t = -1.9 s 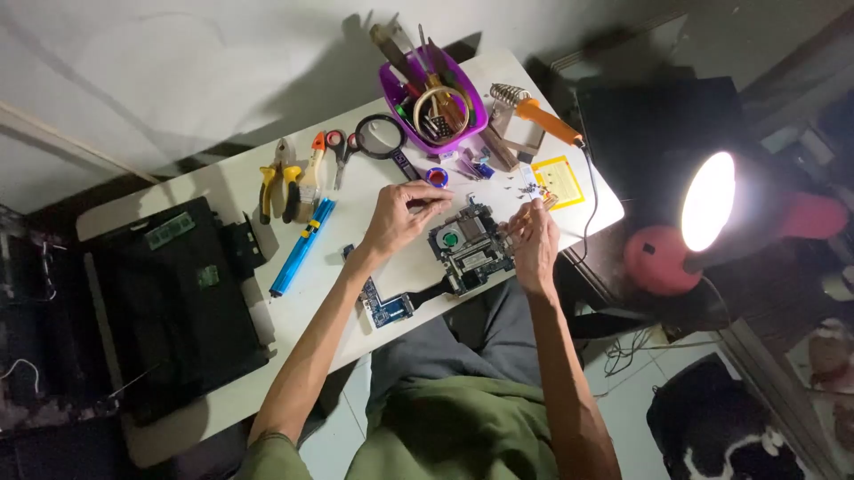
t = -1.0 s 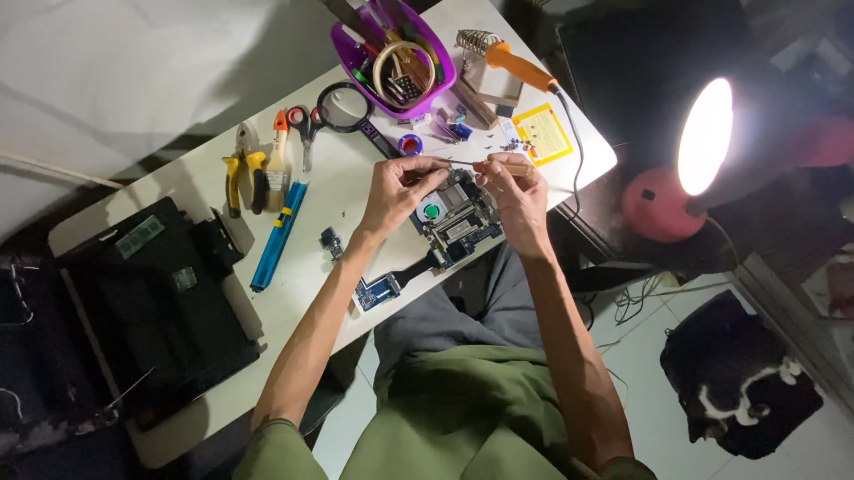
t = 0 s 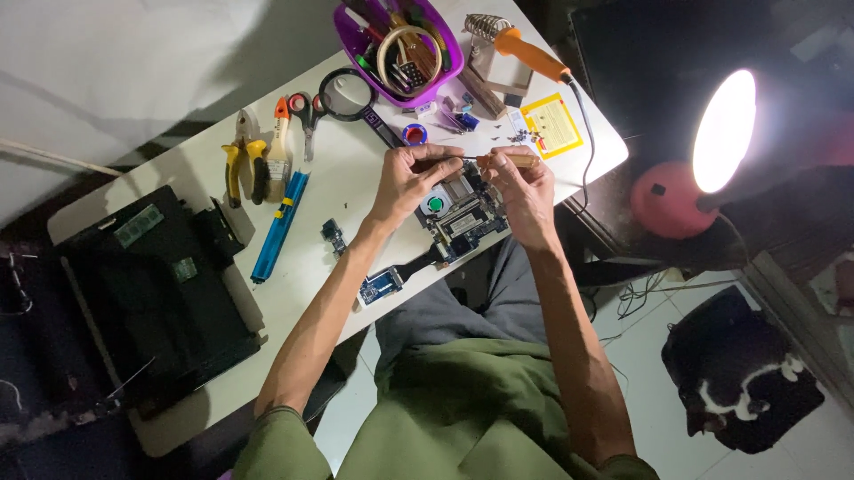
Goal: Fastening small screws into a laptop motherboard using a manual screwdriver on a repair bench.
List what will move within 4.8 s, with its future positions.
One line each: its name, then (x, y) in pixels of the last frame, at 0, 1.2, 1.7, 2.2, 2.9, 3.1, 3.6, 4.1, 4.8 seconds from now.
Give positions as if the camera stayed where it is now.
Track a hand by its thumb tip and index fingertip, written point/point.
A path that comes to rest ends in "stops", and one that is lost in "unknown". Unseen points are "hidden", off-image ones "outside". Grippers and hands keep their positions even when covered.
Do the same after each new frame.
amber-handled screwdriver: (498, 160) (496, 158) (500, 150) (495, 152) (499, 156) (498, 156) (501, 141) (502, 135) (494, 140)
tiny dark screw: (346, 205) (346, 205) (346, 205) (347, 210) hidden hidden hidden (445, 149) (450, 156)
left hand: (466, 163)/(466, 156) (464, 160)/(465, 157) (337, 202)/(342, 196) (344, 209)/(341, 203) (402, 187)/(402, 191) (411, 222)/(409, 223) (417, 180)/(414, 187) (442, 154)/(439, 148) (450, 162)/(445, 152)
right hand: (499, 156)/(495, 147) (500, 154)/(495, 146) (512, 146)/(503, 144) (508, 146)/(500, 142) (511, 149)/(501, 146) (509, 148)/(500, 146) (514, 130)/(502, 130) (512, 126)/(499, 127) (501, 133)/(490, 135)

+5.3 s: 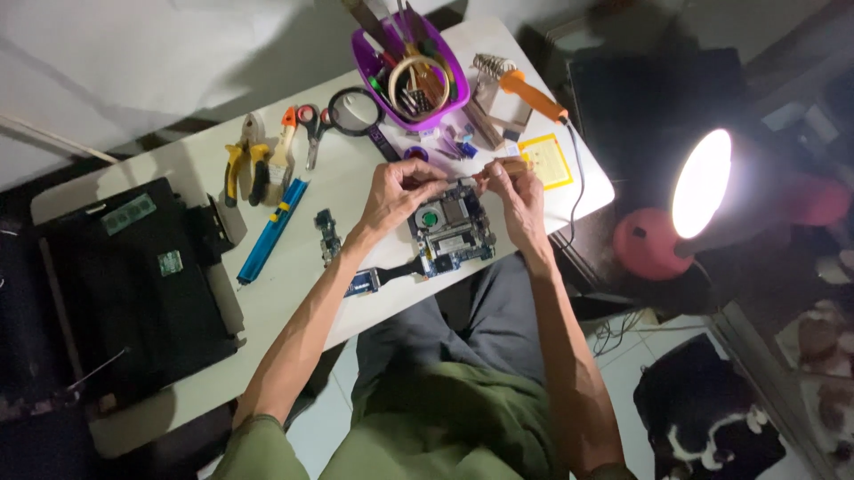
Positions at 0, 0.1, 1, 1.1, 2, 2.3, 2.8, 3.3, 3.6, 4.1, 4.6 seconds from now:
left hand: (452, 186)/(448, 176) (450, 184)/(448, 176) (444, 182)/(443, 174) (445, 182)/(444, 176) (443, 186)/(446, 180) (444, 187)/(447, 181) (445, 189)/(448, 179) (443, 189)/(447, 180) (447, 190)/(446, 177) (442, 190)/(441, 186) (439, 194)/(442, 192)

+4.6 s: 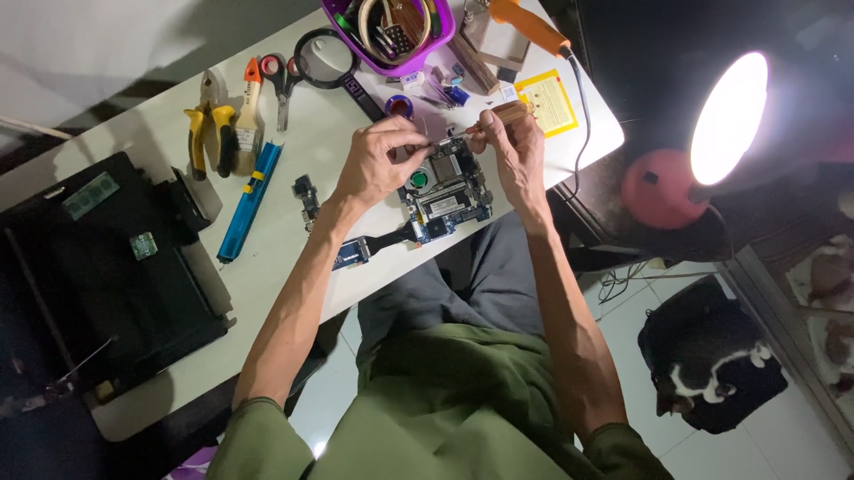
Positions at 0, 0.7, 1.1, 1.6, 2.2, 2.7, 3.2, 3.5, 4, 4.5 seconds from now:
amber-handled screwdriver: (480, 125) (482, 125) (497, 124) (483, 133) (492, 133) (504, 138) stops
left hand: (427, 151)/(430, 148) (429, 152)/(429, 141) (427, 176)/(413, 156) (439, 197)/(426, 153) (442, 190)/(424, 158) (440, 187)/(426, 157) (441, 189)/(424, 158) (431, 176)/(429, 152) (429, 189)/(428, 158) (434, 190)/(428, 158)
right hand: (485, 119)/(479, 124) (486, 113)/(477, 122) (496, 118)/(490, 119) (455, 139)/(471, 130) (468, 137)/(489, 133) (479, 138)/(502, 146) (477, 142)/(500, 148) (478, 142)/(499, 140) (476, 146)/(495, 141) (483, 143)/(500, 147)

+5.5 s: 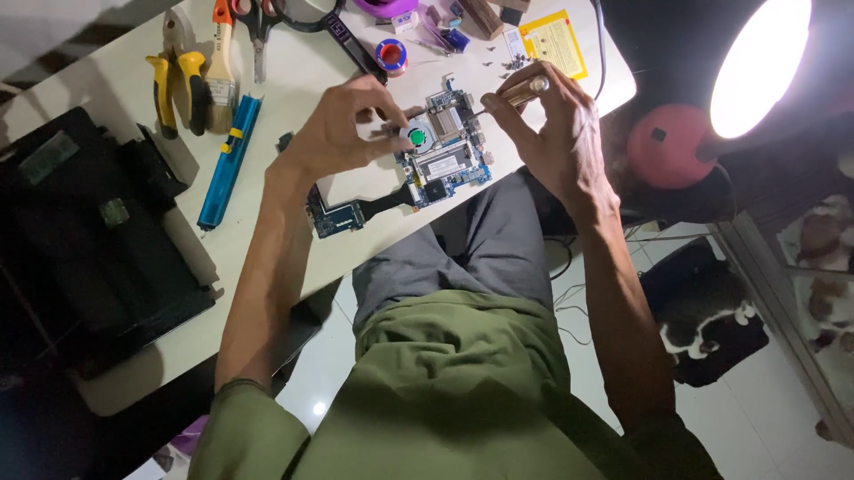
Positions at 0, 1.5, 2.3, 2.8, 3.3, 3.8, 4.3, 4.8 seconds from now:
amber-handled screwdriver: (511, 96) (511, 105) (504, 109) (499, 112) (496, 113) (493, 113) (484, 106) (477, 98)
left hand: (413, 140)/(405, 130) (437, 148)/(429, 110) (442, 147)/(443, 114) (442, 146)/(440, 116) (438, 146)/(442, 116) (453, 132)/(459, 119) (464, 136)/(457, 125) (469, 132)/(462, 127)
right hand: (485, 98)/(504, 101) (488, 108)/(506, 102) (480, 112)/(500, 116) (473, 119)/(495, 116) (466, 122)/(492, 119) (465, 124)/(490, 114) (455, 112)/(490, 104) (451, 102)/(478, 100)

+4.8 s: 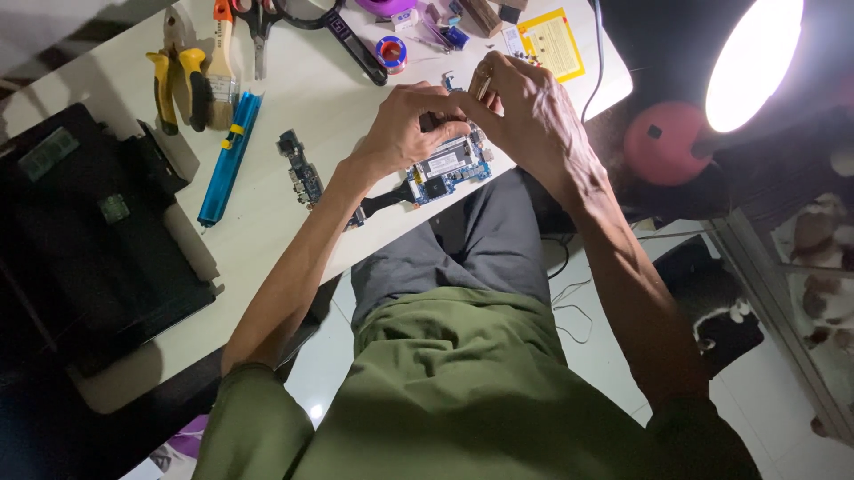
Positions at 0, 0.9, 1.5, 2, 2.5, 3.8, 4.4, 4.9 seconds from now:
right hand: (452, 98)/(479, 95) (446, 108)/(470, 97) (453, 104)/(481, 94) (453, 105)/(473, 79) (467, 100)/(478, 88) (462, 90)/(457, 62) (453, 95)/(479, 88) (473, 85)/(458, 69)

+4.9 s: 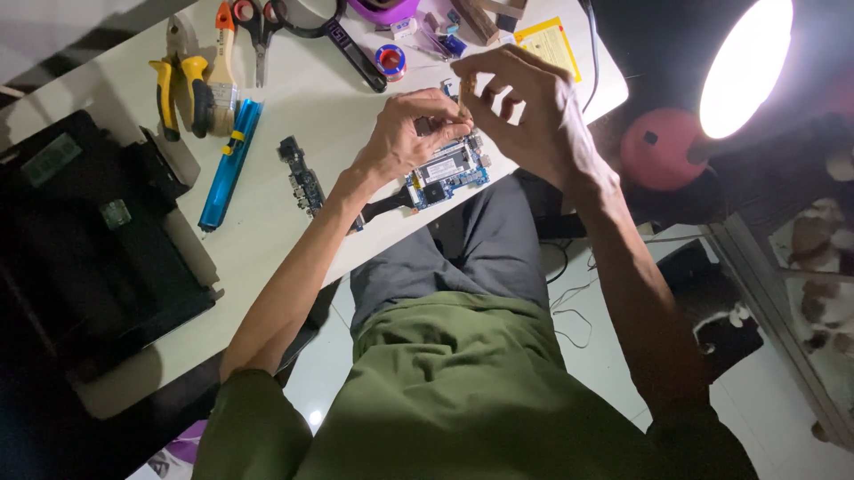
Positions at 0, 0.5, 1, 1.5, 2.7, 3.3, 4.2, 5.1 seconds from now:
right hand: (470, 91)/(455, 76) (456, 100)/(470, 93) (454, 108)/(458, 89) (470, 105)/(456, 83) (454, 111)/(458, 88) (456, 112)/(456, 90) (445, 115)/(462, 107) (454, 112)/(460, 105)

